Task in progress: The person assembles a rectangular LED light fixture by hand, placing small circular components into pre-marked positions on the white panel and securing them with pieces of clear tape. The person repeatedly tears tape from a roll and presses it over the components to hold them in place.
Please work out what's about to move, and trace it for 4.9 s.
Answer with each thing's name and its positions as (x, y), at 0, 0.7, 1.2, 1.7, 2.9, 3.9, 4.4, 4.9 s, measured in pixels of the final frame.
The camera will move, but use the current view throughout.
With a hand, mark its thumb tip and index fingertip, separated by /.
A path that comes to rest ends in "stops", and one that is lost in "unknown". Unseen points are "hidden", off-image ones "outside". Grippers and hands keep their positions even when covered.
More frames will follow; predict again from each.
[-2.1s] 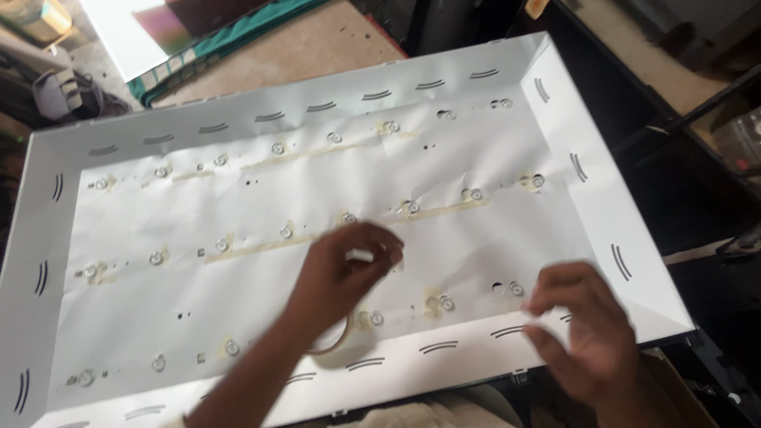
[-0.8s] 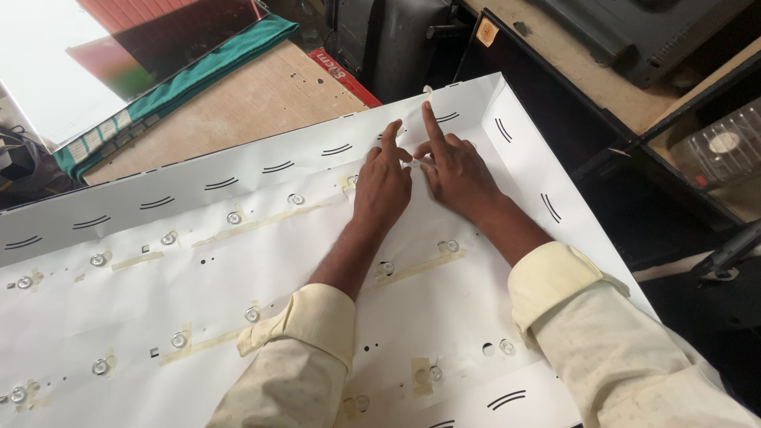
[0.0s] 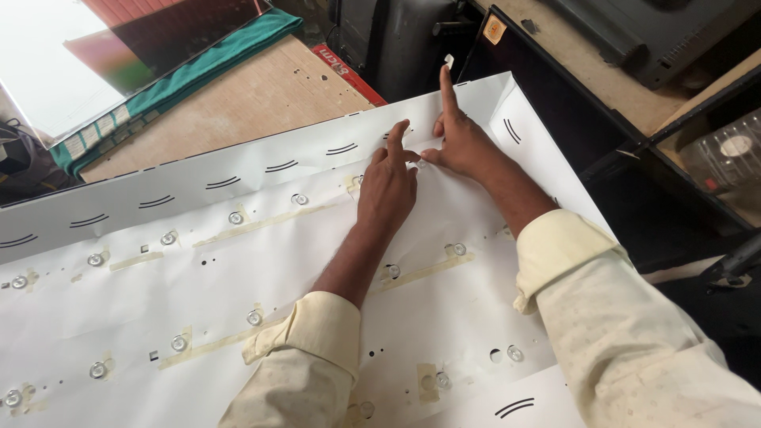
small whitish piece of tape: (448, 59) (477, 88) (467, 84) (482, 100) (454, 108) (466, 110) (602, 80) (671, 283)
small whitish piece of tape: (408, 131) hidden hidden (400, 158) (424, 168) stops
left hand: (412, 172)/(401, 121) (406, 173)/(407, 123) (406, 171)/(406, 123) (411, 164)/(408, 144) (410, 170)/(412, 160) (414, 169)/(400, 148) (396, 159)/(365, 115) (387, 152)/(359, 110)
right hand: (423, 157)/(451, 66) (431, 160)/(475, 89) (432, 163)/(466, 92) (428, 181)/(481, 103) (420, 194)/(453, 120) (456, 164)/(471, 116) (613, 110)/(615, 79) (684, 313)/(685, 290)

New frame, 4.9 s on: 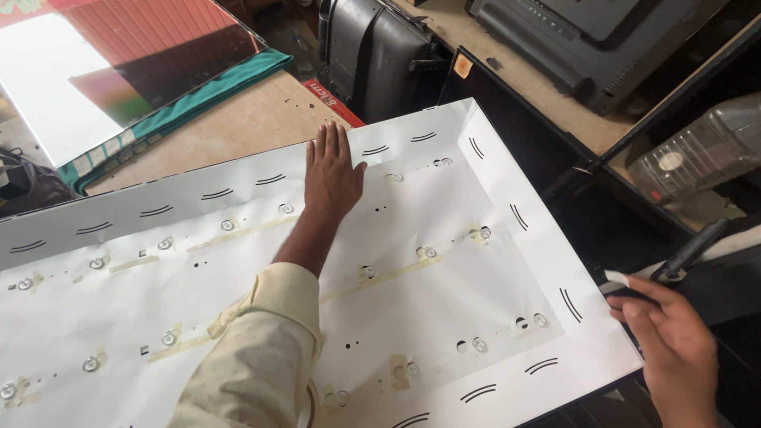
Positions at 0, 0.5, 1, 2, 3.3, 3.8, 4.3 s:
small whitish piece of tape: (616, 278) (608, 273) (622, 283) (519, 191) (515, 91) (448, 124) (437, 133)
left hand: (364, 165)/(338, 127) (366, 173)/(346, 134) (376, 190)/(370, 147) (450, 210)/(439, 176) (450, 202)/(438, 170) (409, 165)/(415, 152) (432, 173)/(430, 164)
right hand: (627, 304)/(628, 284) (622, 304)/(624, 279) (634, 312)/(636, 288) (521, 257)/(526, 202) (444, 154)/(511, 92) (470, 143)/(454, 127) (469, 157)/(442, 132)

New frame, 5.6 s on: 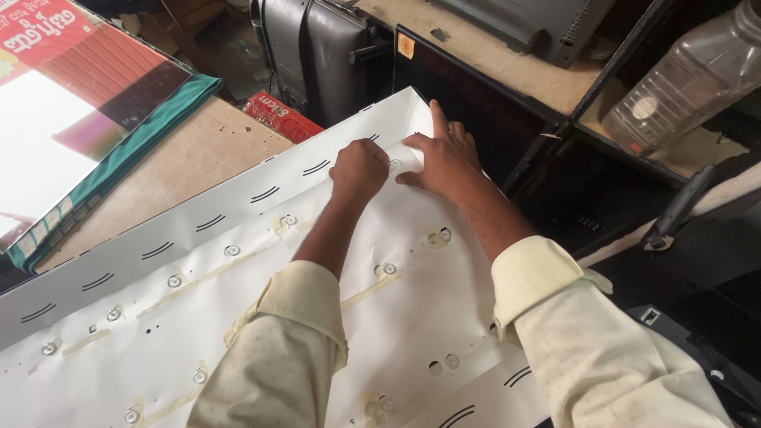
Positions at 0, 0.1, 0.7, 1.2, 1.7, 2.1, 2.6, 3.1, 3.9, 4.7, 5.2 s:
short strip of tape: hidden hidden hidden hidden hidden hidden hidden hidden hidden outside (409, 303)
left hand: (379, 159)/(383, 162) (380, 158)/(383, 159) (390, 171)/(385, 162) (384, 161)/(375, 156) (382, 168)/(376, 157) (397, 166)/(369, 128) (408, 145)/(376, 106) (436, 244)/(449, 213) outside outside outside
right hand: (402, 187)/(406, 143) (402, 187)/(406, 144) (402, 186)/(407, 145) (401, 188)/(415, 108) (474, 105)/(475, 65) (664, 257)/(680, 215) (581, 384)/(584, 367) (561, 408)/(565, 397) (501, 303)/(493, 282) outside outside

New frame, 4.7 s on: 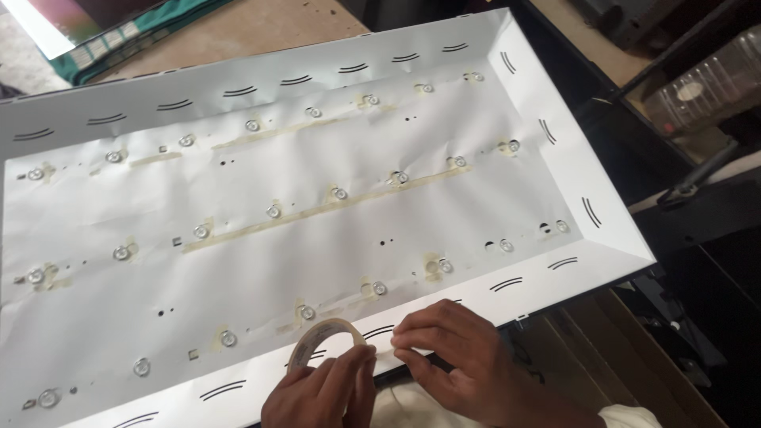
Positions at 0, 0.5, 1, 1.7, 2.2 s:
roll of tape: (327, 353) (395, 361) (273, 306) stops
short strip of tape: (384, 352) (484, 207) (560, 96) (616, 88) (601, 101)
left hand: (368, 366)/(363, 345) (405, 353)/(402, 345) (313, 319)/(282, 285) (471, 283)/(471, 228) (520, 191)/(513, 150)
right hand: (395, 352)/(396, 336) (435, 365)/(447, 354) (555, 166)/(568, 92) (557, 158)/(610, 90) (566, 145)/(607, 89)

